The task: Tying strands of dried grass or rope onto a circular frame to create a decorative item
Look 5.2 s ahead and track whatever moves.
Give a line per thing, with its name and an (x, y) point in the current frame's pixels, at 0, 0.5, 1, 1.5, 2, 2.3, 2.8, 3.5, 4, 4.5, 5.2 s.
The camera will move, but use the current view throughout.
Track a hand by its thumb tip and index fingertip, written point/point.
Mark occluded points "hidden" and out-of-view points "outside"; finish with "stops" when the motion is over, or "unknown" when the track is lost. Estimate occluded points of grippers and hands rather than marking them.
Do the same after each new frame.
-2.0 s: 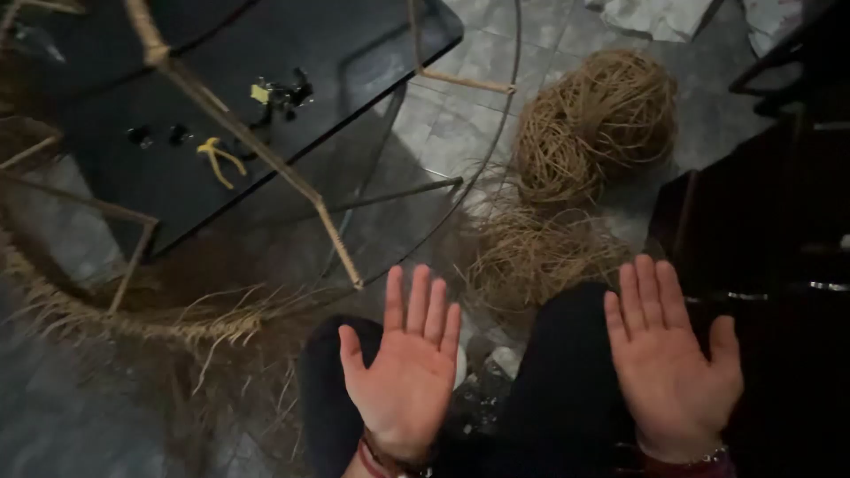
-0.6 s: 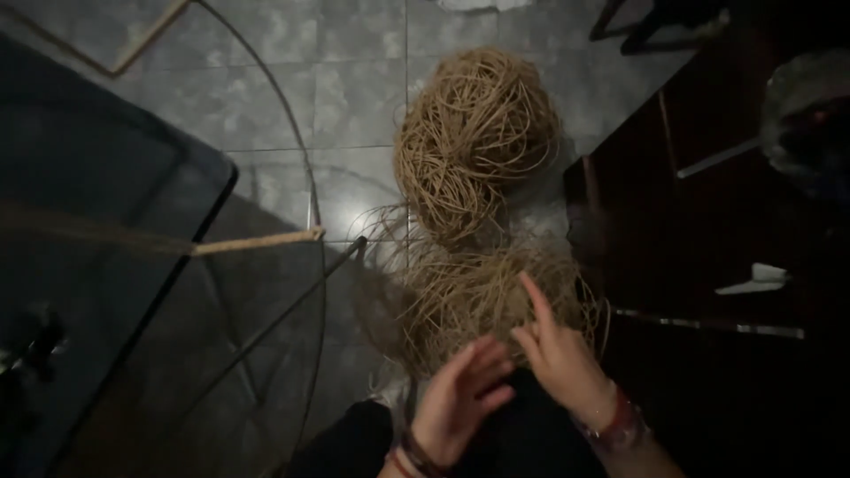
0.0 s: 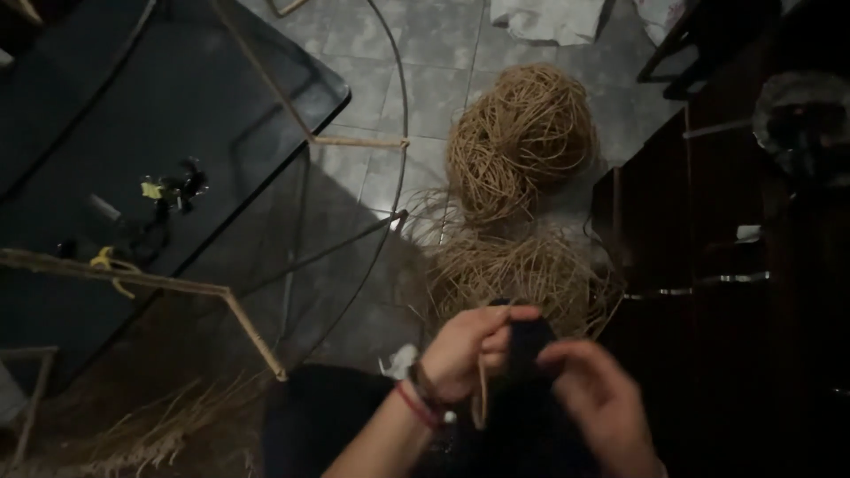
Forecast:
tan rope strand: (482, 385) (521, 382) (513, 335) (493, 327) (467, 334) (494, 357) (436, 357) (431, 422) (378, 404) (380, 405) (326, 444)
left hand: (507, 310)/(537, 314) (429, 424)/(408, 444) (512, 337)/(509, 347) (453, 335)/(471, 343) (446, 342)/(457, 355) (469, 407)/(476, 399) (438, 376)/(453, 376) (406, 387)/(436, 376) (238, 406)/(200, 379) outside outside
right hand: (557, 377)/(549, 359) (574, 242)/(580, 261) (544, 321)/(492, 321) (533, 293)/(538, 315) (471, 391)/(454, 374) (488, 317)/(479, 337) (460, 382)/(448, 341) (449, 398)/(463, 431) (501, 373)/(511, 393) (475, 371)/(487, 364) (426, 389)/(443, 381)

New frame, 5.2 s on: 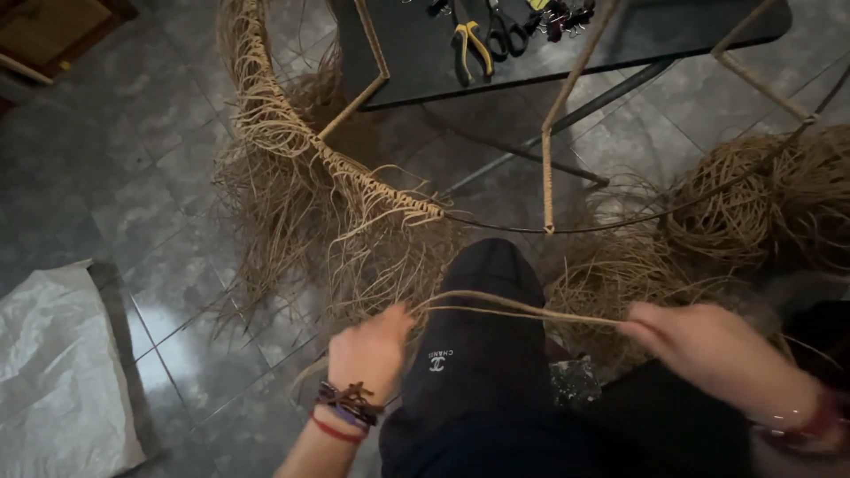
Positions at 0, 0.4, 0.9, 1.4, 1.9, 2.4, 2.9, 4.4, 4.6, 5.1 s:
tan rope strand: (511, 308) (519, 316) (527, 331) (506, 298) (492, 212) (518, 265) (529, 249) (533, 260) (524, 259) (512, 263)
left hand: (411, 322)/(398, 324) (449, 327)/(433, 334) (514, 342)/(497, 340) (491, 305)/(488, 310) (487, 273)/(488, 260) (503, 302)/(499, 307) (525, 224)/(515, 226) (531, 238)/(526, 235) (524, 237)/(516, 224) (520, 301)/(507, 300)
right hand: (627, 336)/(643, 342) (602, 329)/(615, 330) (561, 345)/(558, 344) (538, 318)/(541, 311) (511, 227)/(510, 221) (517, 295)/(509, 280) (525, 262)/(538, 235) (528, 271)/(545, 259) (525, 266)/(527, 255) (528, 275)/(524, 273)

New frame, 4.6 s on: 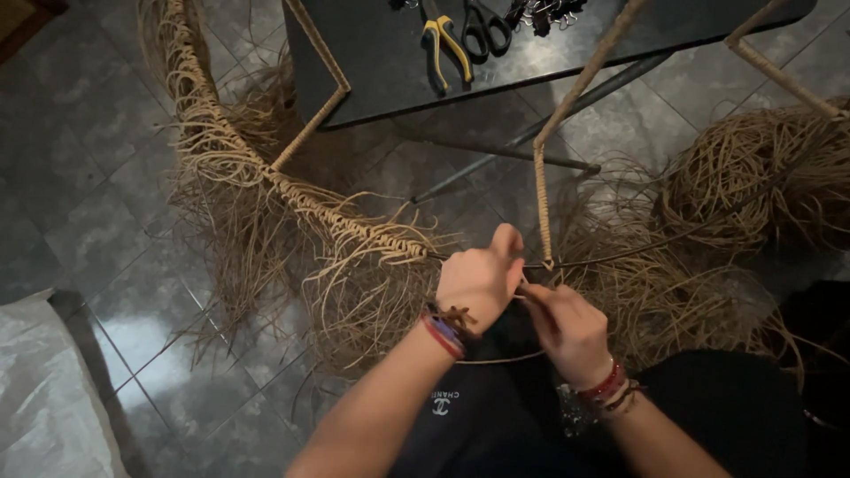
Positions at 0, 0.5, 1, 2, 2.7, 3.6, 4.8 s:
tan rope strand: (522, 289) (508, 295) (504, 303) (505, 308) (495, 300) (482, 298) (475, 280)
left hand: (520, 263)/(510, 249) (521, 345)/(506, 345) (470, 311)/(476, 315) (528, 393)/(529, 411) (518, 318)/(522, 325) (489, 343)/(496, 349) (464, 259)/(464, 259)
right hand: (523, 299)/(525, 288) (526, 303)/(522, 301) (524, 298)/(510, 298) (524, 298)/(506, 294) (510, 298)/(492, 289) (494, 304)/(484, 318) (490, 307)/(488, 305)

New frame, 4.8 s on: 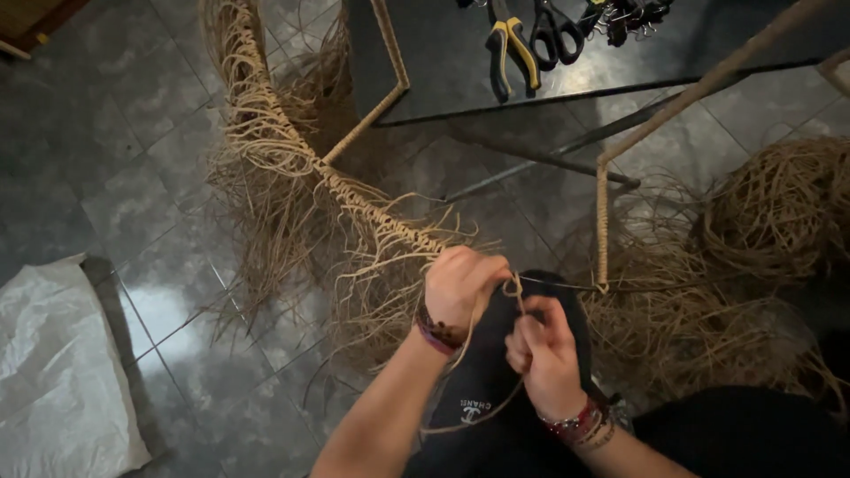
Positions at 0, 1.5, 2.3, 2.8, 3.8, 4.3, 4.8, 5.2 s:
tan rope strand: (514, 289) (497, 277) (467, 262) hidden hidden hidden hidden hidden
tan rope strand: hidden hidden hidden hidden (815, 459) (638, 401) (741, 379) (710, 342)
left hand: (505, 267)/(504, 267) (500, 312)/(513, 313) (502, 343)/(517, 343) (755, 405)/(765, 377) outside (569, 377)/(557, 382) (739, 388)/(727, 414) (694, 361)/(706, 392)
right hand: (524, 318)/(522, 315) (502, 279)/(512, 265) (533, 326)/(533, 281) (804, 453)/(803, 425) outside outside/(841, 392) (808, 423)/(743, 382) (721, 428)/(691, 392)

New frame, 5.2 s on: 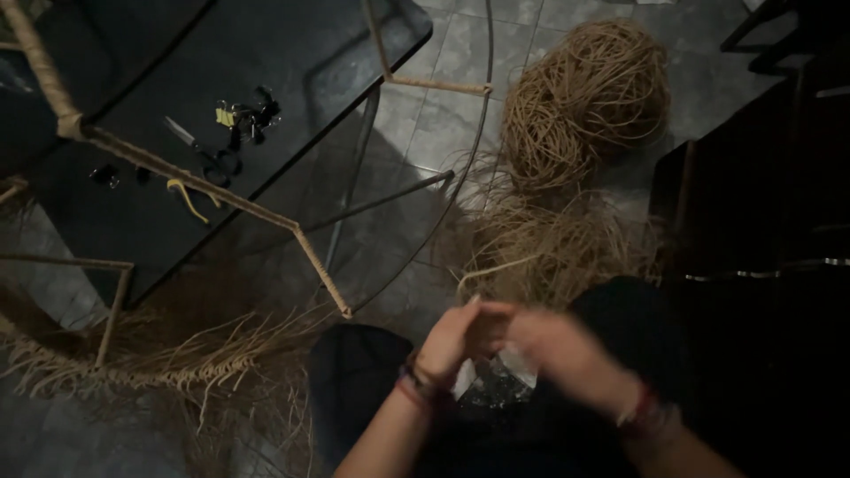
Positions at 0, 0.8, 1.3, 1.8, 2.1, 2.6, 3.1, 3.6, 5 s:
tan rope strand: (478, 279) (509, 329) (523, 336) (491, 295) (525, 309) (501, 351) (469, 356) (446, 351) (405, 353)
left hand: (483, 298)/(513, 312) (458, 328)/(481, 338) (494, 348)/(497, 360) (482, 299)/(491, 320) (508, 342)/(504, 321) (480, 319)/(522, 302) (428, 292)/(452, 333) (417, 359)/(377, 294) (424, 423)/(385, 363)
right hand: (510, 338)/(485, 326) (556, 278)/(546, 294) (561, 246)/(545, 242) (492, 351)/(488, 306) (498, 313)/(478, 332) (497, 373)/(479, 362) (492, 365)/(477, 373) (490, 348)/(485, 345) (421, 414)/(421, 393)

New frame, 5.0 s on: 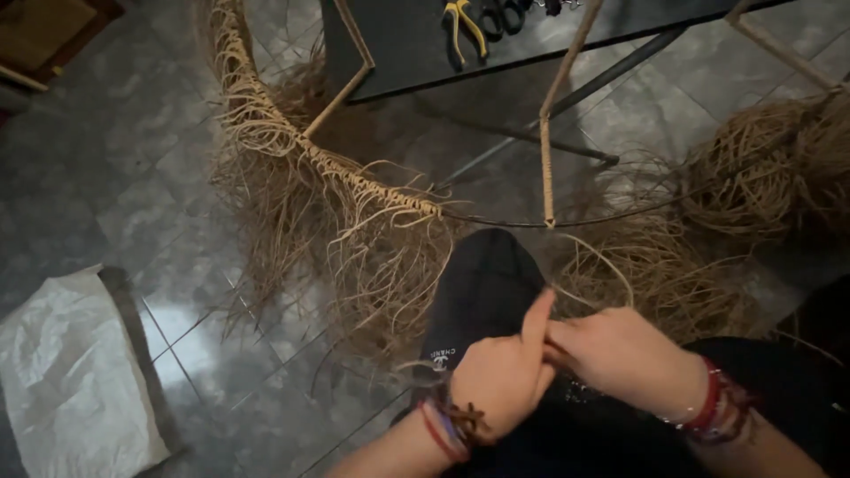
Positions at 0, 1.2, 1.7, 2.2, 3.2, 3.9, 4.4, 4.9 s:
tan rope strand: (564, 295) (565, 350) (525, 312) (496, 337) (491, 216) (525, 264) (535, 247) (516, 258)
left hand: (555, 363)/(547, 292) (578, 368)/(574, 313) (480, 320)/(464, 327) (447, 287)/(438, 240) (492, 266)/(472, 237) (516, 311)/(513, 316) (531, 226)/(521, 223) (521, 296)/(511, 283)
right hand: (544, 354)/(547, 338) (567, 360)/(565, 343) (631, 331)/(605, 317) (569, 307)/(551, 306) (523, 212)/(521, 209) (534, 277)/(515, 282) (530, 259)/(539, 244) (528, 272)/(522, 282)

